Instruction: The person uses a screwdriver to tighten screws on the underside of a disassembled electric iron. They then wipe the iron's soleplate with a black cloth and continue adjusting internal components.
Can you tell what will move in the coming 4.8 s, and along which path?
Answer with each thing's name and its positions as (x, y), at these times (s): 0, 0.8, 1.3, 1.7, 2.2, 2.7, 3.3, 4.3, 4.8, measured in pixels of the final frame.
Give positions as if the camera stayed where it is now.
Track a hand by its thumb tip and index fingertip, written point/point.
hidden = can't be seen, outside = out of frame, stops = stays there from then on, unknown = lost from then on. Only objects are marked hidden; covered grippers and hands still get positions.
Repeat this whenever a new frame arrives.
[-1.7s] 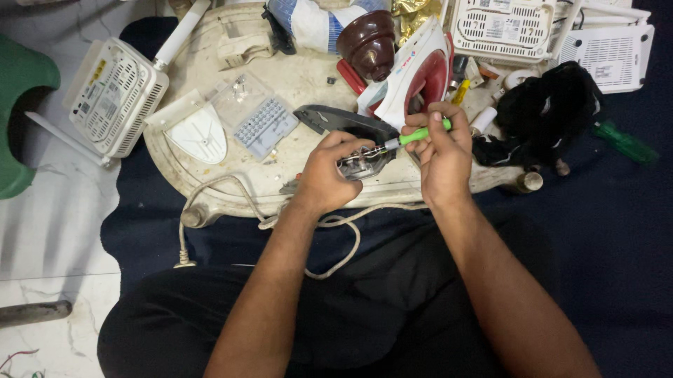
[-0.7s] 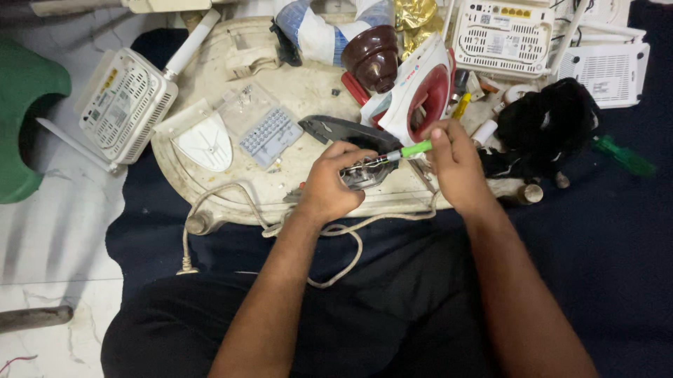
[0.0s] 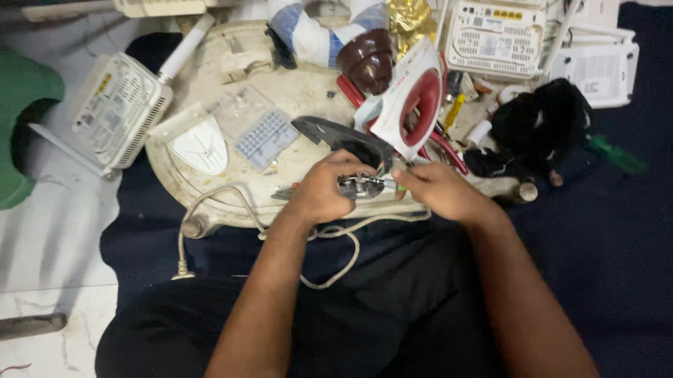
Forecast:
left hand: (347, 199)/(373, 173) (345, 207)/(371, 182) (349, 210)/(374, 185) (360, 209)/(377, 188) (354, 208)/(378, 182) (355, 205)/(381, 182) (358, 204)/(380, 183) (355, 204)/(382, 179) (357, 199)/(379, 173)
right hand: (398, 176)/(408, 197) (387, 195)/(411, 189) (386, 206)/(398, 208) (391, 205)/(412, 200) (393, 197)/(393, 196) (392, 196)/(394, 207) (393, 199)/(399, 198) (389, 196)/(397, 180) (394, 193)/(397, 177)

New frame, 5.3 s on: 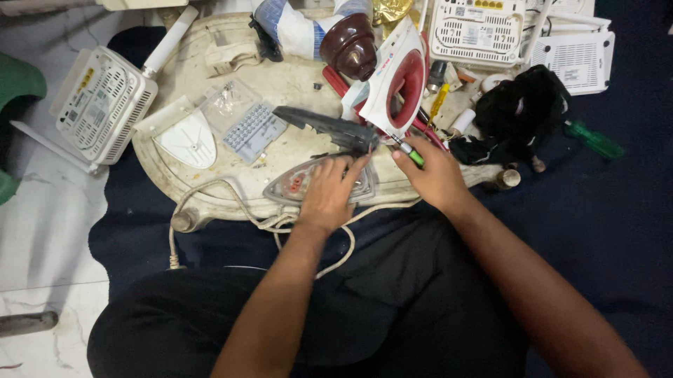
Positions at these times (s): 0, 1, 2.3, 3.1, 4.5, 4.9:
light green screwdriver: (413, 154) (388, 167) (384, 170) (383, 171) (391, 183) (390, 182)
left hand: (348, 201)/(369, 153) (357, 186)/(353, 171) stops
right hand: (396, 155)/(403, 140) (369, 184)/(370, 179) (366, 186)/(376, 171) (362, 185)/(382, 174) (376, 185)/(383, 186) (374, 187)/(377, 185)

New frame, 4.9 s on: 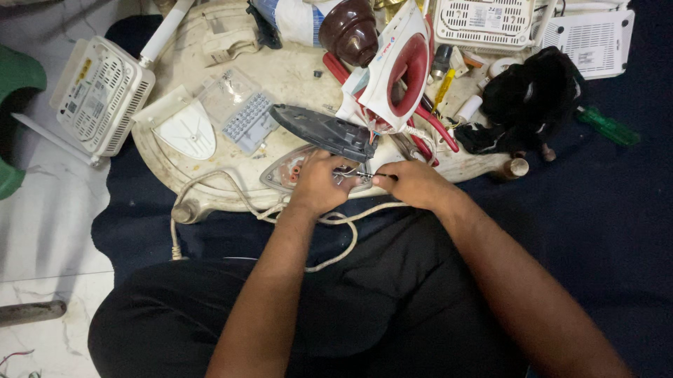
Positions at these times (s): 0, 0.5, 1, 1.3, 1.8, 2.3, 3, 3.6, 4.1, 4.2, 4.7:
light green screwdriver: (390, 176) (395, 181) (398, 159) (400, 158) (404, 162) (401, 170) (399, 168) (400, 169) (400, 174) (401, 174) (399, 166)
metal iron soleplate: (316, 172) (315, 172) (314, 172) (310, 177) (287, 209) stops
dark grey iron cover plate: (323, 131) (323, 131) (323, 131) (323, 131) (323, 141) (320, 138) (323, 166) (322, 167) (324, 165) (323, 166) (322, 159)
left hand: (356, 184)/(352, 166) (344, 184)/(352, 164) (353, 187)/(354, 163) (349, 182)/(340, 147) (277, 157)/(264, 136) (290, 136)/(268, 116) (290, 185)/(262, 169) (294, 173)/(256, 163) (288, 161)/(267, 154) (288, 165)/(261, 156) (292, 166)/(266, 153)
right hand: (374, 182)/(378, 179) (383, 189)/(384, 184) (383, 165)/(387, 160) (386, 163)/(393, 155) (375, 154)/(383, 158) (369, 156)/(373, 152) (368, 161)/(372, 154) (373, 166)/(373, 155) (371, 165)/(371, 151) (371, 166)/(372, 154) (372, 162)/(374, 146)

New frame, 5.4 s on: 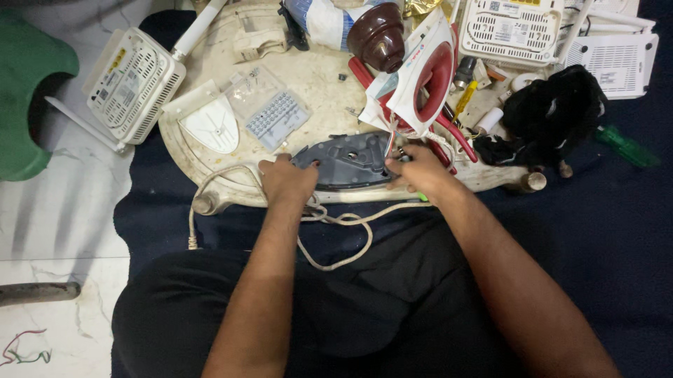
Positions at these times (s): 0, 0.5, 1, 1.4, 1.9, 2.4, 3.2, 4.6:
light green screwdriver: (411, 171) (418, 169) (434, 146) (439, 152) (445, 169) stops
dark grey iron cover plate: (343, 162) (351, 146) (347, 130) (350, 124) (350, 126) (359, 131) (347, 112) (347, 112)
black cloth: (548, 114) (548, 114) (548, 114) (548, 114) (548, 113) (555, 113) (550, 115) (473, 110)
left hand: (316, 165)/(287, 158) (302, 148)/(295, 133) (301, 143)/(298, 125) (305, 133)/(299, 125) (309, 136)/(300, 131) (323, 153)/(307, 118) (483, 155)/(494, 126) (453, 157)/(454, 97)
right hand: (387, 162)/(395, 155) (405, 134)/(400, 137) (417, 142)/(421, 133) (426, 156)/(433, 143) (504, 126)/(532, 112) (486, 126)/(496, 116) (502, 137)/(527, 121) (476, 119)/(478, 99)

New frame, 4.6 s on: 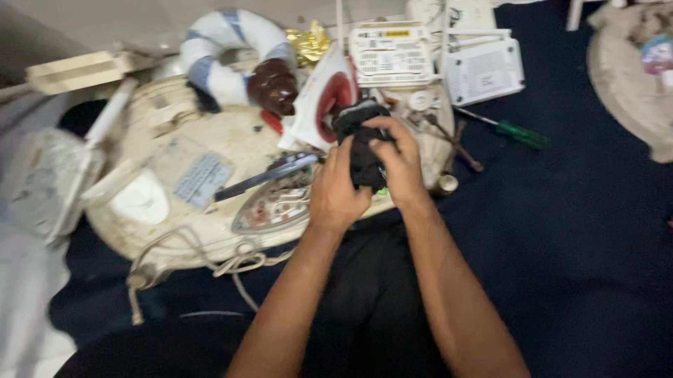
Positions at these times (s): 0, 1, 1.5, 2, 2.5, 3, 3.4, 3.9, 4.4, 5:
metal iron soleplate: (277, 209) (279, 213) (281, 216) (295, 197) (278, 212) (279, 210) (282, 207) (286, 208) stops
black cloth: (363, 142) (258, 211) (261, 209) (249, 215) (273, 197) (269, 190) (310, 190) (287, 195) (284, 199) (290, 192)
left hand: (366, 183)/(348, 132) (264, 242)/(252, 219) (263, 229)/(255, 206) (260, 235)/(257, 216) (267, 234)/(254, 203) (265, 234)/(254, 202) (263, 230)/(253, 201) (290, 229)/(277, 198) (291, 230)/(271, 189) (291, 228)/(263, 188)
right hand: (371, 147)/(368, 131) (276, 232)/(252, 214) (267, 224)/(252, 202) (264, 234)/(243, 208) (284, 212)/(268, 186) (284, 209)/(275, 184) (315, 182)/(326, 171) (299, 209)/(285, 186) (294, 207)/(278, 189) (297, 196)/(294, 179)

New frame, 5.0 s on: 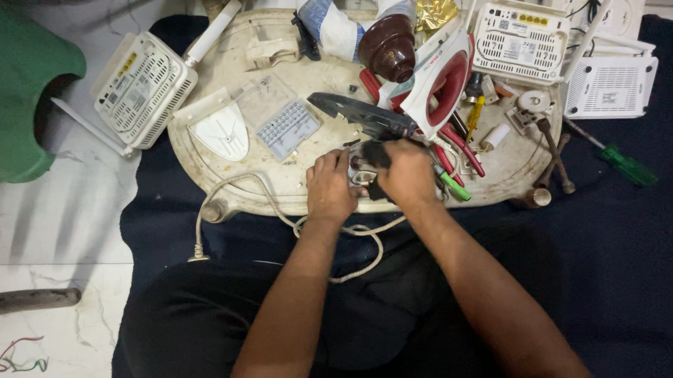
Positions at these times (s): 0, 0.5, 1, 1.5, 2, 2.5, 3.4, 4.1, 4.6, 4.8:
metal iron soleplate: (362, 173) (360, 179) (359, 182) (359, 183) (353, 187) (350, 181) (370, 165) (364, 174) (368, 168) (373, 167)
black cloth: (383, 158) (376, 156) (383, 160) (375, 162) (359, 163) (362, 155) (346, 171) (381, 170) (392, 166) (463, 138)
left hand: (364, 195)/(346, 148) (357, 188)/(345, 149) (352, 180)/(346, 147) (360, 191)/(342, 154) (330, 186)/(329, 168) (325, 181)/(323, 160) (311, 178)/(308, 171) (345, 188)/(344, 167) (342, 185)/(346, 167) (346, 186)/(349, 166)
right hand: (382, 164)/(384, 146) (371, 170)/(366, 144) (366, 178)/(369, 159) (364, 173)/(358, 149) (356, 182)/(343, 161) (361, 178)/(340, 150) (338, 205)/(326, 182) (380, 197)/(363, 162) (390, 175)/(394, 153) (467, 121)/(477, 99)

